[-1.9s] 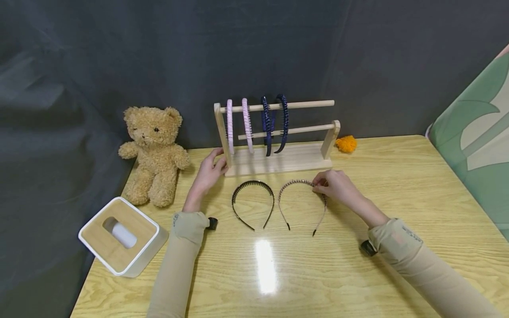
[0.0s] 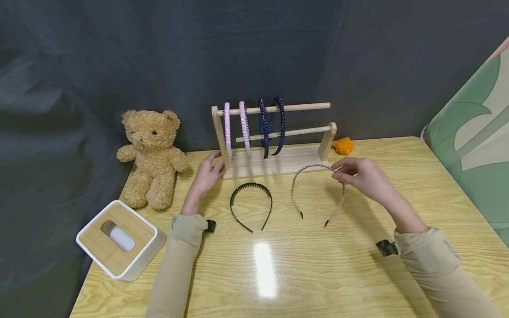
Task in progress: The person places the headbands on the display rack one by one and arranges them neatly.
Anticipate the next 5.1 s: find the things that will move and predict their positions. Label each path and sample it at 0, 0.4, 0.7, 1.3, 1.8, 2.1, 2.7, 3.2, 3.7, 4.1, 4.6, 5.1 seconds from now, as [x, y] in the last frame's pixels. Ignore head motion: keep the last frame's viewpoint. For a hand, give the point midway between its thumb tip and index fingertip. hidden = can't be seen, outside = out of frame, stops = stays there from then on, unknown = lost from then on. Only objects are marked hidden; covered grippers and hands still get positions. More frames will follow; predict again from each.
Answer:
thin mauve toothed headband: [316, 165] [318, 158] [323, 155] [325, 148] [328, 144] [335, 143] [344, 130] [351, 119] [352, 105] [351, 95] [345, 88] [335, 84]
right hand: [337, 174] [341, 169] [345, 166] [349, 162] [351, 161] [353, 160] [360, 149] [364, 139] [364, 128] [361, 119] [354, 112] [344, 106]

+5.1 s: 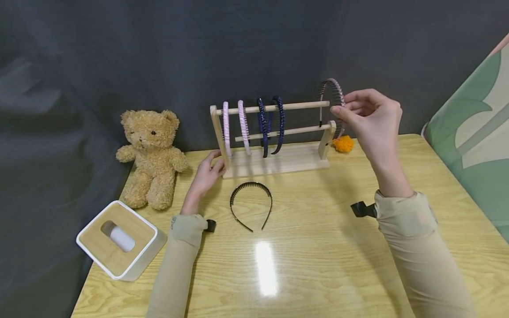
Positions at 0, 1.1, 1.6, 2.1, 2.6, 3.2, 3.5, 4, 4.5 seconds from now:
thin mauve toothed headband: [334, 82] [302, 91] [296, 96] [296, 100] stops
right hand: [344, 105] [311, 110] [306, 113] [306, 115] [313, 114] [285, 156] [275, 173] [267, 186] [265, 188]

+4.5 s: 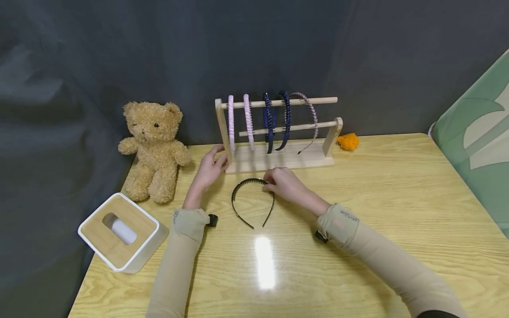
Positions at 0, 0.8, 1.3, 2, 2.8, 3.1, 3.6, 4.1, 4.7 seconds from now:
black rhinestone toothed headband: [253, 180] [258, 177] [268, 168] [299, 151] [329, 138] [337, 135] [349, 129] [360, 115] [367, 96]
right hand: [268, 185] [275, 183] [289, 178] [325, 171] [356, 164] [363, 164] [370, 159] [377, 145] [381, 129]

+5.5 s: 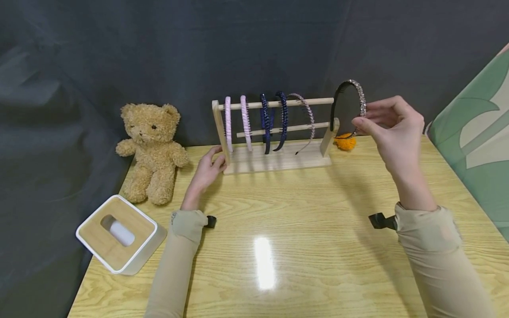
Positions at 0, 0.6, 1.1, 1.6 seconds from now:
black rhinestone toothed headband: [354, 83] [341, 78] [331, 78] [320, 85]
right hand: [365, 114] [353, 108] [342, 109] [332, 113]

